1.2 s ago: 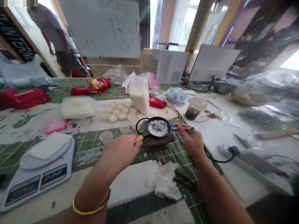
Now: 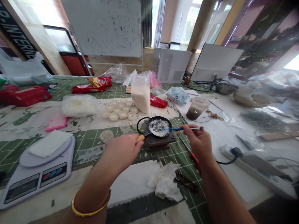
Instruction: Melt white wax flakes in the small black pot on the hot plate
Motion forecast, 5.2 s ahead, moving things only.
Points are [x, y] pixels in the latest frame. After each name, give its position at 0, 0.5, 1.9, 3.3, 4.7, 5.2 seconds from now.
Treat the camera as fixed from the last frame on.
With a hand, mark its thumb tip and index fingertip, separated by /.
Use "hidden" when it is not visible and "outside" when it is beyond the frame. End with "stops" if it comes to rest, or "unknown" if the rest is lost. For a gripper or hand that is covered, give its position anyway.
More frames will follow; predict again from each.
blue stirring tool with metal handle: [182, 129] [181, 127] [173, 132] [178, 118] [177, 130] [167, 126]
right hand: [182, 127]/[178, 128] [183, 127]/[181, 125] [177, 132]/[173, 130] [181, 118]/[181, 120] [174, 130]/[174, 131] [172, 128]/[169, 128]

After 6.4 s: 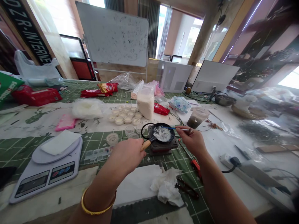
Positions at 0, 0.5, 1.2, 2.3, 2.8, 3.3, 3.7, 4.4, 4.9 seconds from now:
blue stirring tool with metal handle: [177, 129] [184, 133] [185, 136] [174, 139] [179, 138] [173, 138] [186, 135] [179, 136] [186, 136]
right hand: [179, 129]/[177, 129] [185, 135]/[183, 134] [186, 139]/[184, 137] [178, 140]/[176, 138] [182, 138]/[180, 137] [178, 140]/[175, 137] [187, 136]/[184, 135] [181, 138]/[178, 136] [183, 137]/[180, 136]

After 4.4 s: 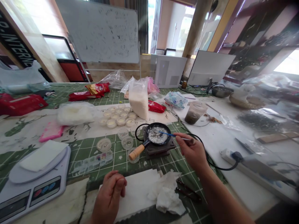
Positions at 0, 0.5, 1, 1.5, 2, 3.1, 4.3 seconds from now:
blue stirring tool with metal handle: [175, 136] [182, 136] [173, 140] [171, 141] [174, 137] [182, 138] [180, 139]
left hand: [123, 180]/[124, 189] [118, 178]/[122, 190] [119, 180]/[122, 191] [131, 164]/[122, 147] [138, 146]/[134, 151] [141, 146]/[135, 154] [142, 146]/[135, 155]
right hand: [177, 139]/[174, 136] [180, 138]/[176, 135] [176, 141]/[173, 138] [178, 141]/[173, 137] [176, 141]/[172, 136] [182, 141]/[179, 139] [180, 142]/[177, 138]

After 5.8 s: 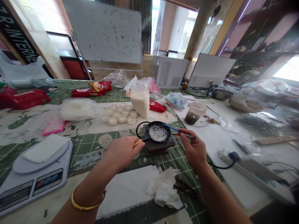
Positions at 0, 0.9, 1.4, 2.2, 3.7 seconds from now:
blue stirring tool with metal handle: [179, 132] [173, 136] [177, 137] [179, 140] [170, 143]
right hand: [181, 135]/[178, 130] [177, 138]/[174, 134] [184, 135]/[179, 136] [180, 140]/[176, 139] [192, 146]/[190, 134]

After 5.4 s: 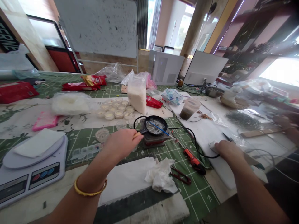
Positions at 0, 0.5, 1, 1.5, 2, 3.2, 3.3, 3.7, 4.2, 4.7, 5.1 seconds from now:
blue stirring tool with metal handle: [167, 134] [167, 134] [167, 134] [167, 134] [167, 131] [167, 132] [177, 129] [175, 130] [168, 129] [174, 133] [168, 131]

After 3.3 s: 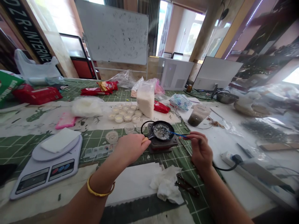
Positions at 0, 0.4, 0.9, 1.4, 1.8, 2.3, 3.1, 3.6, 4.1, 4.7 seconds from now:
blue stirring tool with metal handle: [184, 136] [182, 136] [175, 135] [181, 140] [175, 137] [185, 139] [180, 135] [185, 132] [184, 135] [188, 134]
right hand: [192, 141]/[186, 139] [188, 137]/[183, 137] [184, 141]/[179, 137] [190, 140]/[183, 139] [184, 143]/[179, 139] [193, 139]/[185, 138] [186, 140]/[182, 137] [187, 134]/[187, 131] [191, 130]/[191, 133] [194, 130]/[195, 134]

